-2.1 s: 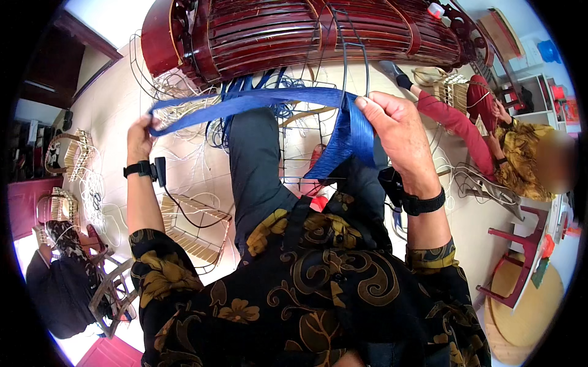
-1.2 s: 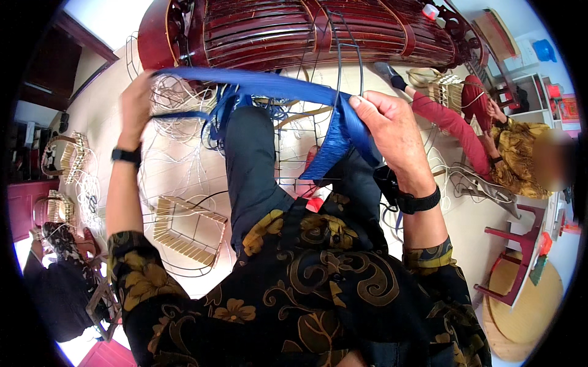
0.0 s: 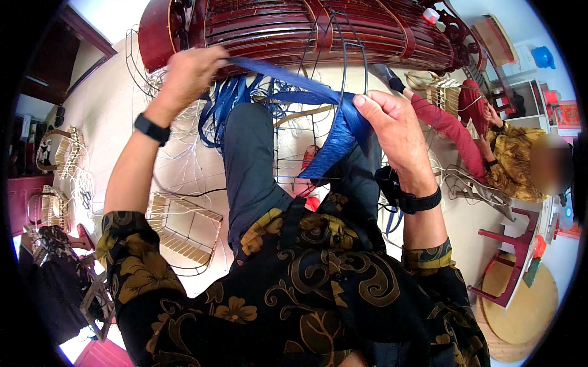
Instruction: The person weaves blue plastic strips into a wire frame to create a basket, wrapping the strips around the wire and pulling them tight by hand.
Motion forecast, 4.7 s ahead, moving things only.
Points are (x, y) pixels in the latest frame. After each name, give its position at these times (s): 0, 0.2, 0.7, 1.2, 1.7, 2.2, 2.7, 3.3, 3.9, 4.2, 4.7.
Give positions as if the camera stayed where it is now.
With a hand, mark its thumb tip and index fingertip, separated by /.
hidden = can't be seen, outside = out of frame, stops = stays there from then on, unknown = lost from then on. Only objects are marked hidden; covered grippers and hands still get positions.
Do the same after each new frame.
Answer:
long blue plastic strip: (276, 72) (254, 75) (338, 88) (239, 72) (329, 98) (323, 57) (264, 67) (305, 72) (318, 97) (328, 95) (288, 59)
left hand: (220, 60)/(221, 56) (173, 70)/(172, 66) (327, 85)/(337, 77) (122, 54)/(121, 59) (314, 98)/(344, 81) (276, 22)/(290, 14) (203, 39)/(217, 8) (241, 37)/(266, 27) (294, 92)/(324, 48) (318, 91)/(325, 88) (227, 19)/(218, 20)
right hand: (356, 99)/(365, 122) (353, 100)/(363, 125) (357, 102)/(370, 127) (357, 100)/(368, 126) (361, 102)/(371, 128) (365, 101)/(372, 127) (363, 100)/(368, 126) (368, 101)/(365, 125) (365, 97)/(361, 122) stops

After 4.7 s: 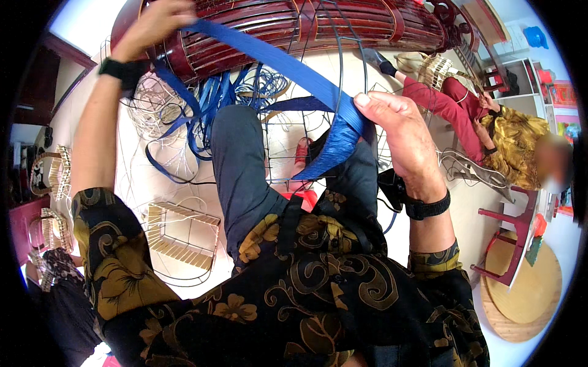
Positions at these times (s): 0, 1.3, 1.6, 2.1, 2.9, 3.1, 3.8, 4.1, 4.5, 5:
long blue plastic strip: (266, 54) (213, 71) (309, 96) (259, 43) (320, 90) (269, 68) (302, 105) (298, 88) (313, 85) (310, 84)
left hand: (194, 19)/(185, 21) (98, 63)/(91, 68) (306, 85)/(308, 71) (169, 12)/(158, 20) (314, 83)/(303, 82) (202, 44)/(185, 51) (237, 89)/(263, 107) (302, 80)/(330, 91) (311, 71)/(324, 82) (334, 107)/(329, 112)
right hand: (358, 94)/(352, 120) (347, 96)/(358, 126) (351, 98)/(362, 127) (355, 99)/(355, 125) (354, 99)/(356, 124) (352, 96)/(357, 123) (347, 103)/(349, 125) (345, 108)/(342, 121) (341, 117)/(339, 121) (349, 113)/(352, 131)

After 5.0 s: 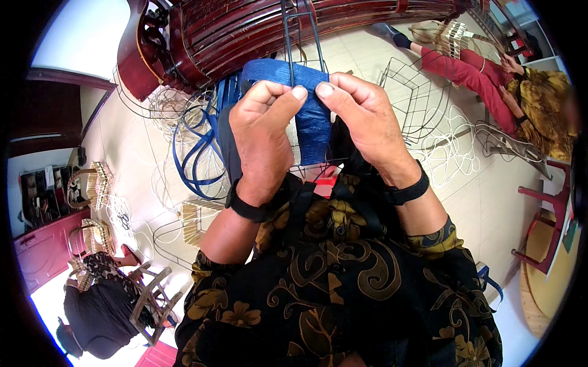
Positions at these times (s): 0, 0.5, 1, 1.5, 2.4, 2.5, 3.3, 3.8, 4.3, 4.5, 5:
black wire basket frame with blue-wrapped handle: (311, 108) (305, 107) (302, 105) (301, 110) (312, 113) (315, 111) (315, 116) (316, 136) (316, 112) (316, 109) (317, 98)
long blue plastic strip: (271, 71) (272, 79) (268, 78) (267, 81) (238, 72) (238, 70) (237, 73) (269, 46) (305, 72) (309, 70) (289, 68)
left hand: (299, 87)/(297, 93) (255, 69)/(276, 79) (251, 67)/(271, 78) (247, 72)/(269, 83) (271, 64)/(285, 81) (274, 65)/(287, 83) (268, 69)/(276, 69) (314, 84)/(305, 86) (304, 67)/(337, 76) (301, 63)/(333, 68) (303, 64)/(317, 61)
right hand: (317, 90)/(329, 108) (307, 112)/(331, 118) (309, 91)/(316, 104) (309, 82)/(312, 102) (338, 53)/(283, 86) (341, 61)/(289, 89) (340, 76)/(297, 111) (306, 81)/(316, 59) (345, 73)/(329, 71) (349, 70)/(335, 67) (319, 38)/(317, 28)

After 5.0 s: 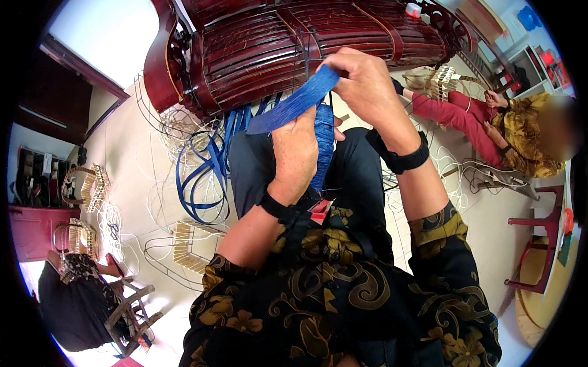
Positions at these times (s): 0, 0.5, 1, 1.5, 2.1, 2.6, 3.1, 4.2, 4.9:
black wire basket frame with blue-wrapped handle: (322, 124) (318, 126) (311, 122) (307, 122) (319, 146) (338, 149) (331, 145) (338, 141) (334, 139)
long blue plastic strip: (301, 99) (283, 70) (286, 69) (321, 72) (395, 135) (362, 124) (385, 145) (375, 153) (399, 125)
left hand: (314, 96)/(323, 95) (303, 96)/(305, 98) (298, 95)/(299, 98) (295, 99)/(298, 101) (315, 157)/(324, 153) (340, 161)/(346, 159) (327, 156)/(335, 155) (339, 152)/(345, 149) (335, 149)/(342, 149)
right hand: (326, 77)/(325, 69) (314, 78)/(317, 70) (320, 74)/(303, 73) (378, 63)/(341, 54) (529, 167)/(511, 147) (393, 121)/(380, 112) (526, 216)/(523, 216) (524, 225)/(531, 233) (503, 160)/(501, 157)

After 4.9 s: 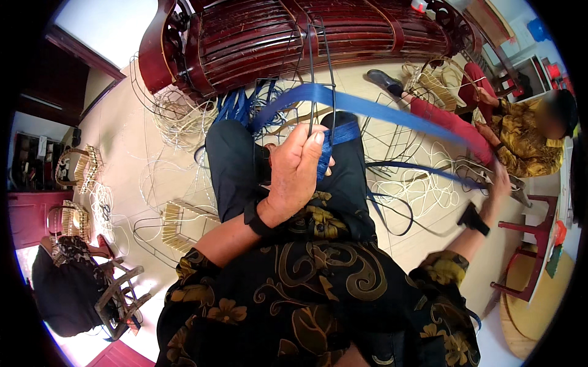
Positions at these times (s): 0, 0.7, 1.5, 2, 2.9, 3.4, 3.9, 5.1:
black wire basket frame with blue-wrapped handle: (318, 124) (319, 123) (322, 125) (325, 121) (321, 123) (323, 131) (324, 127) (327, 134)
long blue plastic strip: (390, 115) (341, 110) (312, 106) (392, 124) (370, 111) (348, 128) (351, 128) (362, 132)
left hand: (317, 134)/(326, 134) (317, 129)/(324, 131) (322, 128)/(328, 137) (324, 128)/(332, 131) (319, 130)/(327, 133) (318, 128)/(328, 132) (320, 128)/(330, 127) (337, 155)/(340, 133)
right hand: (494, 160)/(493, 157) (362, 120)/(355, 116) (347, 128)/(339, 110) (524, 210)/(523, 208) (436, 133)/(435, 138) (402, 154)/(394, 154) (362, 121)/(351, 126) (376, 125)/(365, 137)

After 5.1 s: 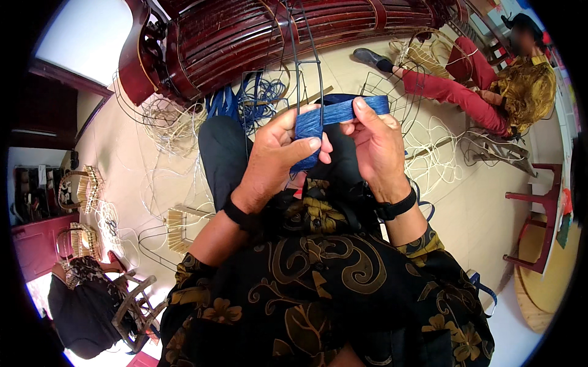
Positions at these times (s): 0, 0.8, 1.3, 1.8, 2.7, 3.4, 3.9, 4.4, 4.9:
black wire basket frame with blue-wrapped handle: (307, 117) (310, 122) (311, 119) (312, 117) (307, 112) (315, 99) (313, 95) (310, 99) (299, 91)
long blue plastic strip: (345, 110) (349, 114) (350, 117) (352, 117) (340, 83) (322, 61) (315, 55) stops
left hand: (319, 138)/(322, 114) (317, 135)/(330, 133) (318, 125)/(328, 131) (315, 117)/(323, 113) (306, 114)/(312, 91) (305, 91)/(328, 73) (302, 93)/(326, 82) (300, 92)/(330, 79) (280, 78)/(311, 64)
right hand: (359, 101)/(349, 115) (367, 108)/(353, 119) (368, 112)/(354, 122) (370, 114)/(357, 123) (323, 84)/(319, 92) (320, 84)/(325, 76) (313, 88)/(313, 82) (311, 84)/(313, 77) (309, 81)/(312, 73)

